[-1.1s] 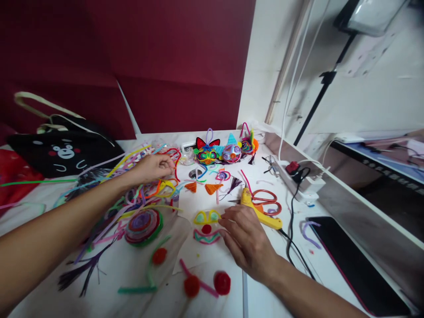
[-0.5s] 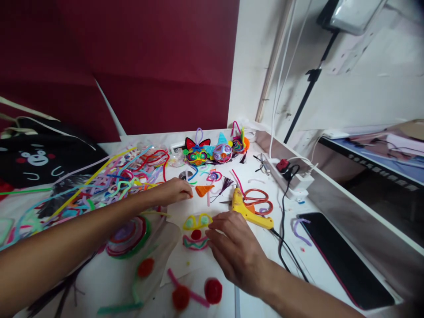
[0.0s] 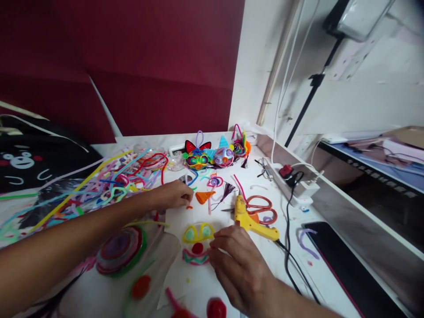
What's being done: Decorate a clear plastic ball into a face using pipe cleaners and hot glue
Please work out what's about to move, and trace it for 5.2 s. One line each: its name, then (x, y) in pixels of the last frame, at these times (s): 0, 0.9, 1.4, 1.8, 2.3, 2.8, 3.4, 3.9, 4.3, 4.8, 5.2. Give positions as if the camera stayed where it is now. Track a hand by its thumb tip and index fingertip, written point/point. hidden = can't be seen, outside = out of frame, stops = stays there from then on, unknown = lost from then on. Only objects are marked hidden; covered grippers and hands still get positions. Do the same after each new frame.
left hand: (187, 201)/(187, 205) (207, 185)/(206, 189) (185, 172)/(190, 172) (198, 177)/(198, 181) (202, 182)/(205, 186) (203, 176)/(204, 180) (191, 183)/(193, 186) (191, 184)/(192, 188) (195, 187)/(193, 186) (200, 183)/(198, 182) (197, 196)/(198, 193)
right hand: (218, 264)/(207, 260) (217, 258)/(206, 255) (217, 263)/(207, 258) (217, 262)/(208, 259) (216, 262)/(207, 260) (217, 264)/(208, 260) (218, 266)/(207, 264) (219, 266)/(209, 264) (221, 264)/(209, 261) (216, 262)/(206, 261) (223, 255)/(212, 255)

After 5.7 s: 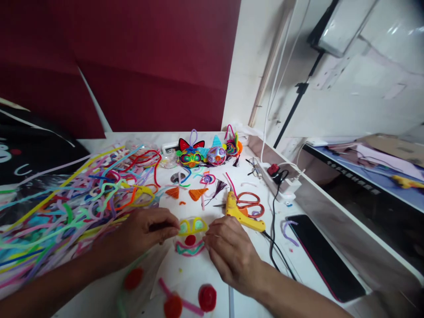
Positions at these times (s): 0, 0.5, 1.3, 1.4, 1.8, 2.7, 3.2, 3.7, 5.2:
small round clear plastic container: (169, 159) (169, 159) (169, 159) (169, 159) (169, 159) (168, 164) (167, 157) (166, 148) (161, 164)
left hand: (179, 228)/(178, 234) (174, 233)/(176, 232) (167, 234)/(172, 232) (166, 236)/(172, 234) (161, 233)/(167, 234) (167, 239)/(173, 243) (167, 239)/(174, 241) (169, 240)/(175, 243) (170, 277)/(173, 275)
right hand: (210, 247)/(202, 246) (209, 249)/(204, 251) (205, 256)/(202, 261) (205, 256)/(200, 260) (190, 235)/(181, 238) (179, 173)/(177, 173) (176, 165)/(173, 166) (176, 157)/(172, 158) (154, 198)/(150, 199)

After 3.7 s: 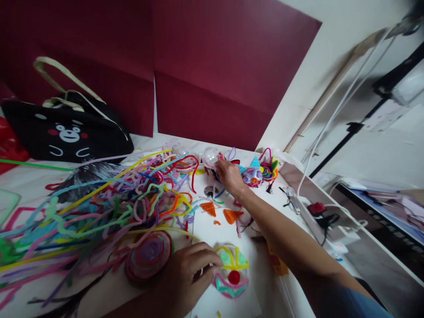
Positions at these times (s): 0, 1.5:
small round clear plastic container: (211, 158) (206, 173)
left hand: (215, 266)/(225, 274) outside
right hand: (219, 169)/(213, 169) (192, 207)/(188, 208)

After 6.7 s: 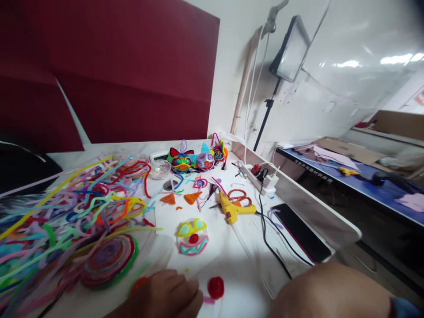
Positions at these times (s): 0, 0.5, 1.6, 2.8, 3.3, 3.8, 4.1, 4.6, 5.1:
yellow hot glue gun: (231, 208) (231, 208) (231, 208) (231, 208) (231, 208) (231, 208) (229, 207) (235, 203) (244, 207)

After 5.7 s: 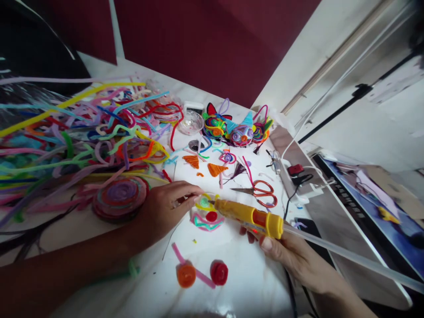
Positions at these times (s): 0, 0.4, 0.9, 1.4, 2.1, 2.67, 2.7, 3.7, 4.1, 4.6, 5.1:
yellow hot glue gun: (250, 216) (245, 213) (243, 213) (243, 213) (250, 211) (242, 213) (242, 213) (245, 212) (248, 210) (251, 208) (251, 210)
right hand: (260, 241)/(242, 235) (255, 237)/(238, 225) (253, 236)/(241, 231) (251, 237)/(240, 227) (260, 231)/(255, 242) (251, 233)/(245, 239) (251, 233)/(245, 239) (255, 230)/(237, 229) (258, 226)/(244, 238) (262, 223)/(242, 239) (263, 230)/(247, 244)

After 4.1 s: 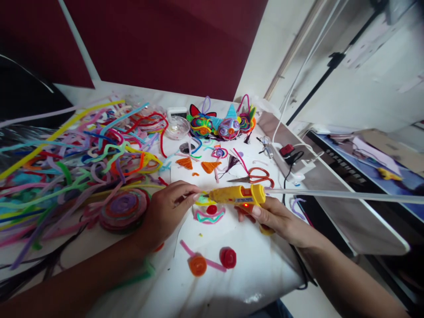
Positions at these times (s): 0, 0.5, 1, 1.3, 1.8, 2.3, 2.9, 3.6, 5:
yellow hot glue gun: (240, 196) (242, 194) (242, 196) (256, 200) (264, 200) (266, 200) (268, 200) (266, 201) (244, 200)
left hand: (197, 194)/(200, 194) (197, 195)/(200, 195) (197, 195)/(202, 197) (200, 195)/(205, 195) (200, 196)/(205, 196) (200, 198)/(208, 196) (196, 203)/(209, 197) (194, 204)/(209, 197) (205, 220)/(201, 188)
right hand: (250, 208)/(243, 222) (253, 205)/(241, 223) (253, 210)/(246, 226) (269, 214)/(252, 229) (278, 215)/(256, 228) (280, 214)/(257, 225) (282, 215)/(259, 224) (280, 215)/(255, 226) (256, 210)/(249, 200)

